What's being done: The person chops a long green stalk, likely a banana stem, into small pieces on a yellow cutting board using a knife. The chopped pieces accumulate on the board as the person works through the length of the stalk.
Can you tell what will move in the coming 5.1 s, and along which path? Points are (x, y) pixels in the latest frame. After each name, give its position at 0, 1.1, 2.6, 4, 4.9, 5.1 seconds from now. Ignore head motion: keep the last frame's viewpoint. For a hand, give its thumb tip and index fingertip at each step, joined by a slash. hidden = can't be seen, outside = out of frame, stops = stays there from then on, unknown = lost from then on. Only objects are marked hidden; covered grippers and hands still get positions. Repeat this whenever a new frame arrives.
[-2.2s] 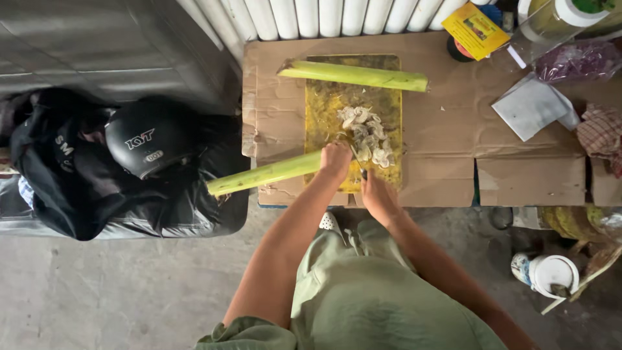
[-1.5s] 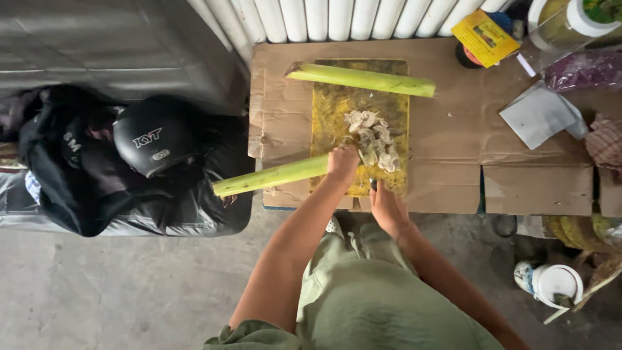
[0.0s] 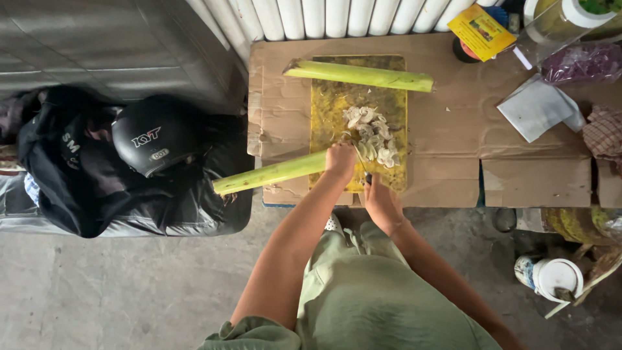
black-handled knife: (364, 168) (363, 163) (373, 179) (362, 161) (366, 173) (363, 163)
right hand: (366, 185)/(373, 177) (364, 179)/(372, 171) (377, 198)/(384, 188) (362, 176)/(369, 171) (368, 191)/(376, 184) (362, 178)/(371, 170)

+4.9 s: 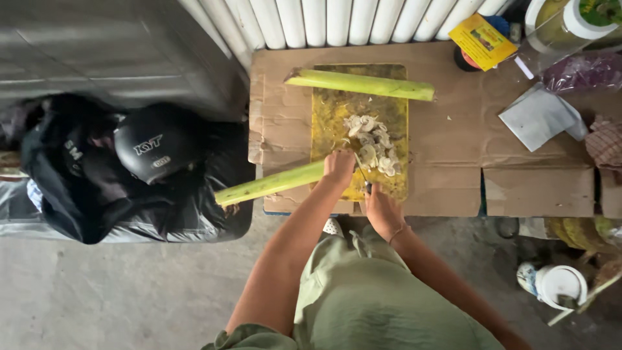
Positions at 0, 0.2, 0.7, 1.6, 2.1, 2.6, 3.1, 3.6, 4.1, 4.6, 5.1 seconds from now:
black-handled knife: (364, 178) (362, 169) (362, 173) (368, 182) (363, 176) (358, 173) (358, 170) (357, 166) (358, 169) (367, 172) (359, 176)
right hand: (366, 196)/(375, 190) (361, 183)/(369, 176) (363, 188)/(372, 175) (372, 199)/(379, 196) (367, 191)/(374, 185) (360, 189)/(369, 180) (358, 183)/(366, 180) (357, 179)/(364, 171) (362, 185)/(369, 172) (371, 188)/(378, 185) (361, 193)/(372, 178)

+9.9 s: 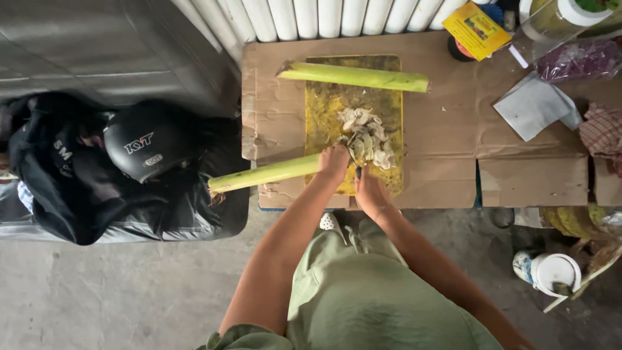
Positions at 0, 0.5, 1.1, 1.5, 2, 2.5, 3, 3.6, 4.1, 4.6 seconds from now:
black-handled knife: (356, 163) (355, 166) (359, 171) (364, 171) (361, 171) (354, 162) (356, 163) (361, 166) (359, 165) (367, 168)
right hand: (356, 178)/(364, 169) (356, 178)/(362, 171) (360, 185)/(366, 173) (366, 185)/(373, 182) (365, 187)/(372, 183) (354, 174)/(362, 162) (358, 179)/(366, 166) (362, 180)/(368, 172) (362, 181)/(369, 173) (371, 184)/(378, 181)

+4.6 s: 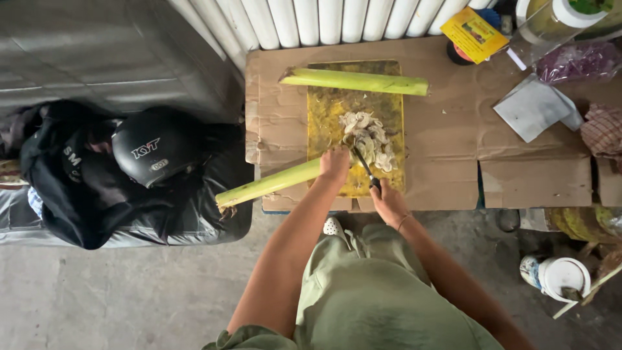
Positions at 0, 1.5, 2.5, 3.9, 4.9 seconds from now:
black-handled knife: (369, 172) (362, 174) (355, 165) (367, 172) (360, 180)
right hand: (373, 188)/(380, 185) (364, 190)/(371, 188) (356, 179)/(363, 173) (371, 189)/(375, 191) (362, 197)/(371, 188)

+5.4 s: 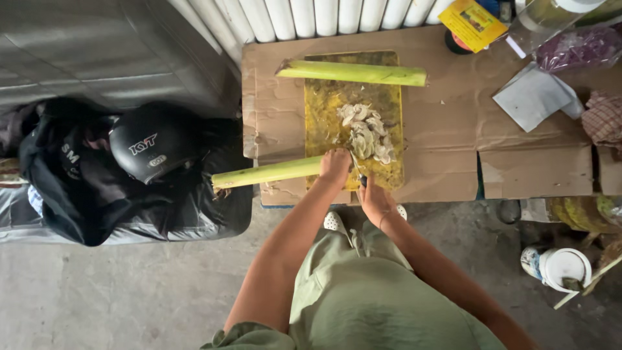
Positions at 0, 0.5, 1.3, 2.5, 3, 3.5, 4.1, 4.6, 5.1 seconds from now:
long green banana stalk: (280, 171) (281, 174) (281, 175) (285, 187) (280, 169) stops
black-handled knife: (359, 172) (361, 174) (365, 180) (373, 174) (369, 176) (365, 177) (358, 169) (358, 166) (364, 176)
left hand: (345, 169)/(344, 157) (347, 169)/(346, 158) (347, 167)/(347, 157) (349, 175)/(352, 148) (348, 177)/(352, 146) (343, 171)/(347, 162) (345, 168)/(347, 157) stops
right hand: (363, 189)/(371, 172) (365, 189)/(372, 178) (369, 195)/(376, 182) (378, 190)/(380, 192) (375, 191)/(376, 193) (369, 194)/(375, 188) (359, 182)/(366, 179) (359, 179)/(367, 176) (369, 193)/(376, 174)

